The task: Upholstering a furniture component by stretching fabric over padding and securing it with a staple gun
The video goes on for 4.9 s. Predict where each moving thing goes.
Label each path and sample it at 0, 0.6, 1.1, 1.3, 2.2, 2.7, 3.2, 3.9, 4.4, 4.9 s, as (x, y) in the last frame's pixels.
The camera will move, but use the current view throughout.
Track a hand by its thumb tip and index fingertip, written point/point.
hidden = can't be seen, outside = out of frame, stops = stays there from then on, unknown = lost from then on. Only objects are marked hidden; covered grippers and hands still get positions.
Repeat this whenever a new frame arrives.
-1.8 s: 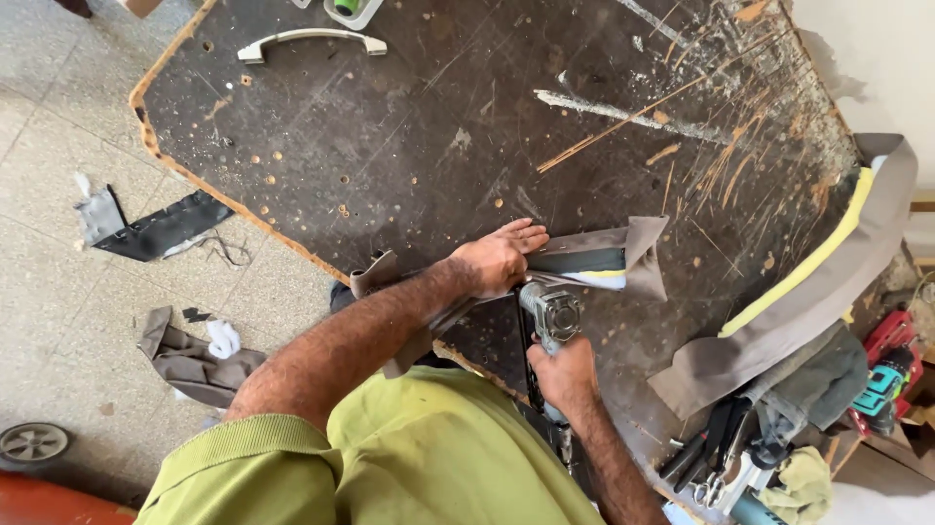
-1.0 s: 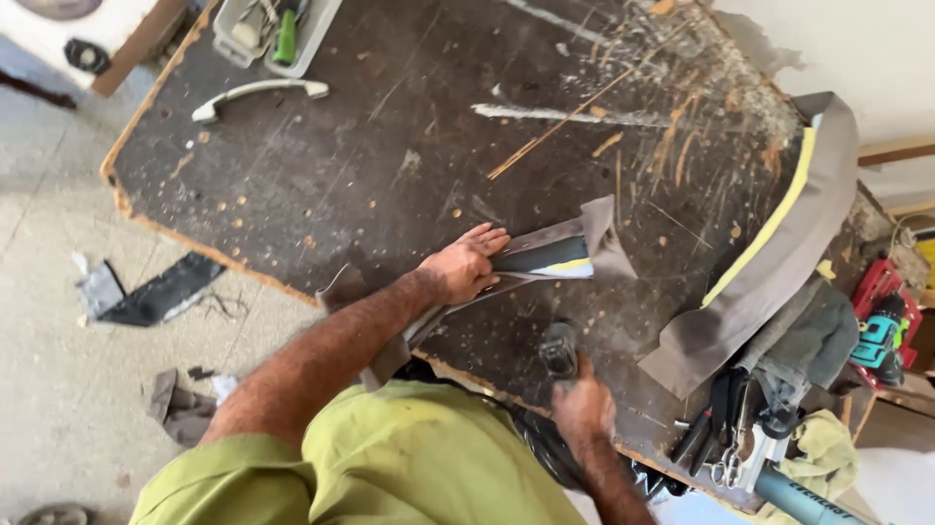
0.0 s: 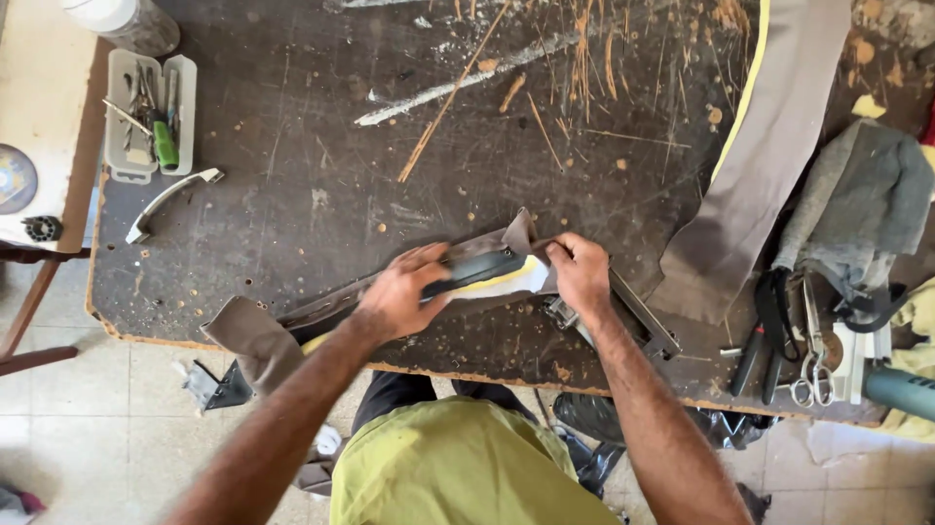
padded furniture panel with taupe fabric: (383, 299) (375, 304) (383, 293) (408, 286) (449, 320) (498, 299) (462, 324) (519, 339) (520, 363) (511, 363)
large silver scissors: (812, 350) (812, 350) (812, 350) (812, 350) (812, 350) (812, 350) (790, 338) (621, 334) (586, 333) (573, 316)
left hand: (446, 300)/(444, 281) (509, 266)/(506, 249) (507, 262)/(509, 228) (519, 263)/(515, 207) (516, 211)/(510, 221) (546, 241)/(547, 221) (545, 208)/(540, 197) (552, 254)/(558, 237) (544, 299)/(551, 241) (548, 287)/(546, 245)
right hand: (546, 249)/(542, 248) (543, 237)/(544, 235) (516, 273)/(545, 249) (525, 268)/(543, 236) (595, 233)/(581, 215) (594, 296)/(596, 275) (780, 389)/(792, 376) (593, 385)/(653, 336) (570, 373)/(631, 358) (594, 336)/(624, 358)

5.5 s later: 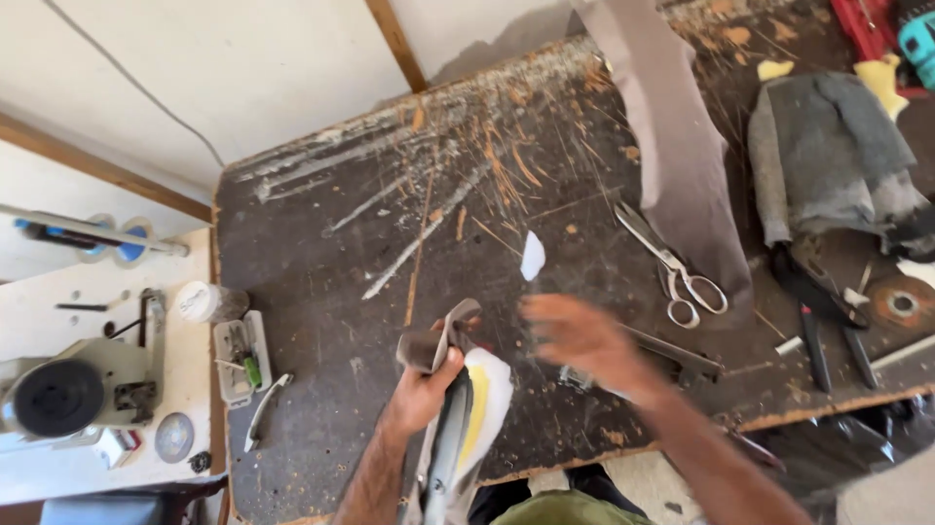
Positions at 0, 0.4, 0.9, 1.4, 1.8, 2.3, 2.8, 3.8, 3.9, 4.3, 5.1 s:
padded furniture panel with taupe fabric: (446, 459) (359, 441) (382, 408) (381, 409) (378, 410) (396, 407) (401, 399) (401, 398) (399, 399) (399, 393) (417, 393)
grey pneumatic staple gun: (650, 367) (650, 367) (650, 367) (650, 367) (650, 367) (650, 367) (650, 367) (650, 367) (650, 367) (650, 367) (604, 371)
left hand: (457, 352)/(467, 322) (482, 363)/(479, 318) (489, 356)/(473, 330) (485, 348)/(476, 316) (487, 351)/(476, 316) (480, 355)/(467, 322) (462, 427)/(442, 398) (447, 360)/(438, 366) (445, 357)/(437, 365) (438, 350)/(435, 360) (451, 350)/(446, 357)
right hand: (544, 353)/(530, 306) (470, 386)/(465, 345) (511, 383)/(524, 382) (503, 389)/(511, 410) (506, 401)/(507, 419) (483, 410)/(475, 410) (468, 387)/(461, 387) (449, 359)/(447, 343) (449, 358)/(449, 343) (444, 353)/(448, 341) (597, 405)/(607, 364)

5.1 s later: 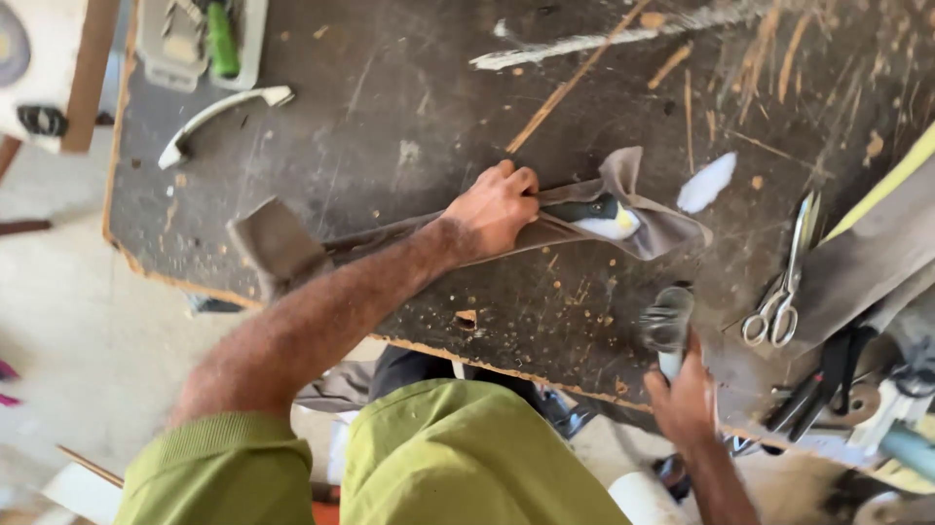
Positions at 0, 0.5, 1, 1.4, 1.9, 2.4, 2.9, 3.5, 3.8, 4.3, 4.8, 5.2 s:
padded furniture panel with taupe fabric: (460, 233) (466, 231) (470, 229) (471, 229) (448, 233) (415, 240) (412, 242) (414, 249) (441, 251) (427, 240) stops
grey pneumatic staple gun: (669, 338) (559, 304) (522, 312) (504, 326) (619, 362) (676, 347) (676, 347) (676, 347) (676, 347) (599, 321) (570, 314) (556, 320)
left hand: (537, 216)/(526, 219) (545, 219)/(536, 217) (549, 223)/(539, 218) (554, 221)/(544, 217) (529, 233)/(522, 236) (531, 305)/(543, 266) (554, 286)/(535, 267) (559, 250)/(538, 254) (561, 221)/(547, 225) (551, 225)/(547, 227) (561, 226)/(548, 225) (567, 227)/(544, 221)
right hand: (647, 366)/(678, 335) (551, 335)/(547, 347) (520, 339)/(513, 347) (508, 348)/(500, 346) (608, 377)/(643, 336) (548, 300)/(565, 292) (545, 279)/(565, 272) (587, 265)/(601, 241) (609, 383)/(672, 341) (578, 341)/(582, 360) (557, 338)/(553, 347) (540, 345)/(532, 342)

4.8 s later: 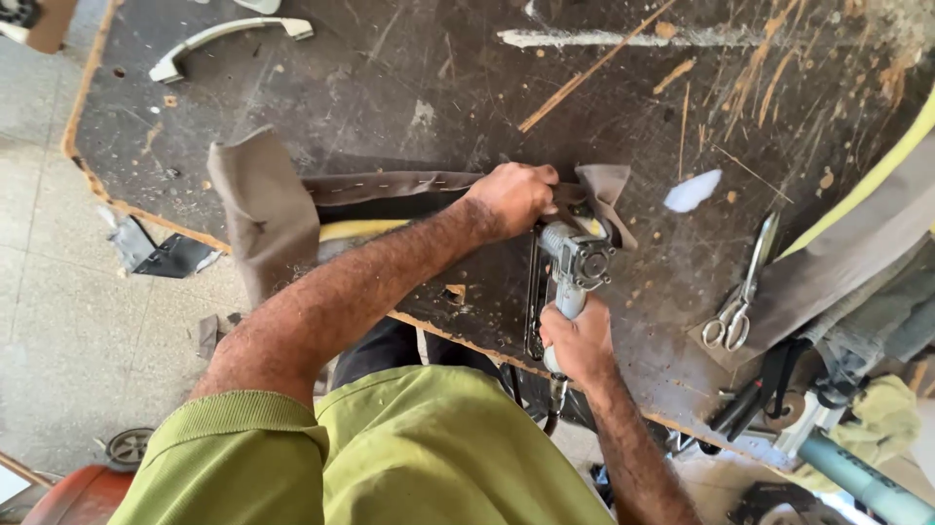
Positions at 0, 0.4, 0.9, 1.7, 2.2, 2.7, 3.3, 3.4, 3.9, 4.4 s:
padded furniture panel with taupe fabric: (424, 204) (420, 201) (409, 195) (413, 183) (424, 182) (414, 181) (402, 185) (404, 184) (402, 181) (415, 182)
grey pneumatic staple gun: (567, 284) (548, 292) (581, 342) (625, 344) stops
left hand: (553, 210)/(540, 208) (559, 212)/(536, 204) (546, 222)/(522, 210) (544, 262)/(546, 249) (548, 265)/(542, 253) (550, 271)/(539, 251) (560, 254)/(530, 239) (560, 251)/(531, 238) (564, 264)/(545, 225) (560, 247)/(545, 236)
right hand: (543, 313)/(538, 322) (525, 319)/(518, 316) (569, 366)/(599, 327) (566, 278)/(577, 275) (588, 298)/(589, 296) (530, 287)/(555, 259) (550, 239)/(557, 246) (549, 237)/(557, 243) (541, 231)/(553, 232) (570, 242)/(582, 230)

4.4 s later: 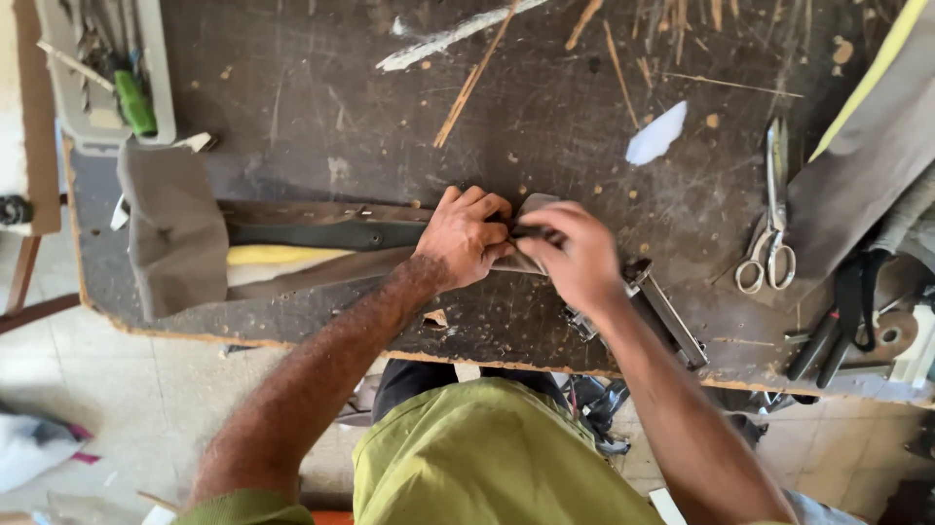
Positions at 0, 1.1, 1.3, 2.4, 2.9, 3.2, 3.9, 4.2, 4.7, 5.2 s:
padded furniture panel with taupe fabric: (348, 238) (363, 235) (366, 236) (360, 232) (352, 230) (346, 231) (346, 233) (348, 238) (359, 233) (353, 217)
grey pneumatic staple gun: (650, 314) (555, 317) (544, 315) (614, 330) (621, 332) (621, 332) (621, 332) (611, 337) (559, 328) (649, 330)
left hand: (517, 249)/(498, 243) (518, 247)/(502, 242) (521, 246)/(505, 241) (520, 243)/(504, 236) (524, 291)/(500, 211) (534, 287)/(501, 221) (526, 258)/(505, 226) (523, 258)/(504, 228) (527, 260)/(505, 232) (525, 262)/(509, 235)
right hand: (523, 241)/(530, 226) (523, 344)/(526, 369) (511, 344)/(514, 359) (593, 358)/(622, 312) (536, 286)/(540, 253) (523, 281)/(538, 274) (581, 328)/(623, 286) (586, 367)/(608, 330) (544, 348)/(545, 363) (641, 358)/(665, 315)

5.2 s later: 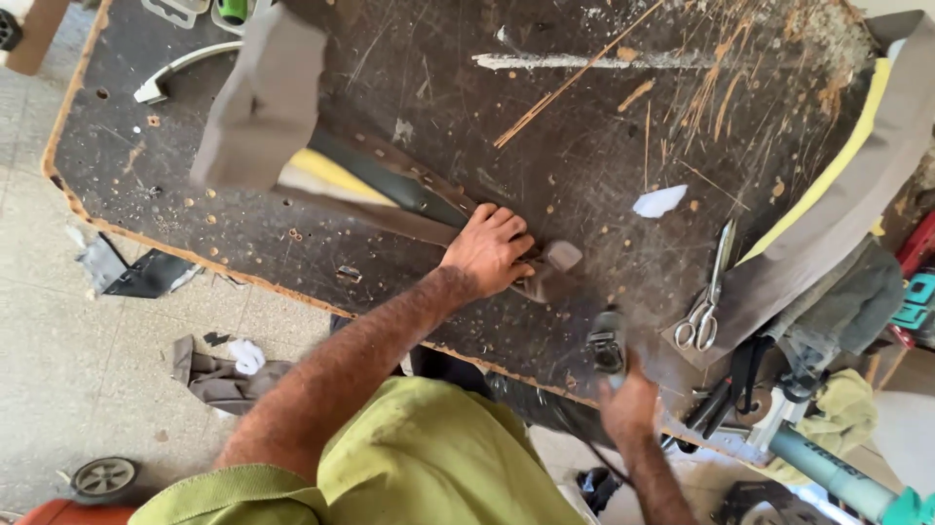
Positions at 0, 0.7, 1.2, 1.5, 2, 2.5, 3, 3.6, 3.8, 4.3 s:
padded furniture panel with taupe fabric: (383, 182) (402, 157) (402, 156) (399, 153) (395, 152) (392, 148) (402, 157) (424, 156) (419, 158) (394, 147)
grey pneumatic staple gun: (611, 357) (645, 344) (645, 344) (645, 344) (645, 344) (634, 338) (564, 355) (573, 346) (567, 337) (628, 351)
left hand: (532, 271)/(525, 243) (514, 322)/(530, 233) (519, 320)/(525, 232) (518, 321)/(524, 235) (529, 287)/(523, 237) (531, 278)/(523, 238) stops
right hand: (600, 379)/(626, 347) (517, 311)/(544, 295) (513, 313)/(530, 300) (522, 306)/(533, 303) (539, 275)/(549, 277) (596, 364)/(645, 325) (544, 363)/(542, 350) (558, 340)/(563, 334) (552, 340)/(559, 339) (623, 373)/(639, 329)

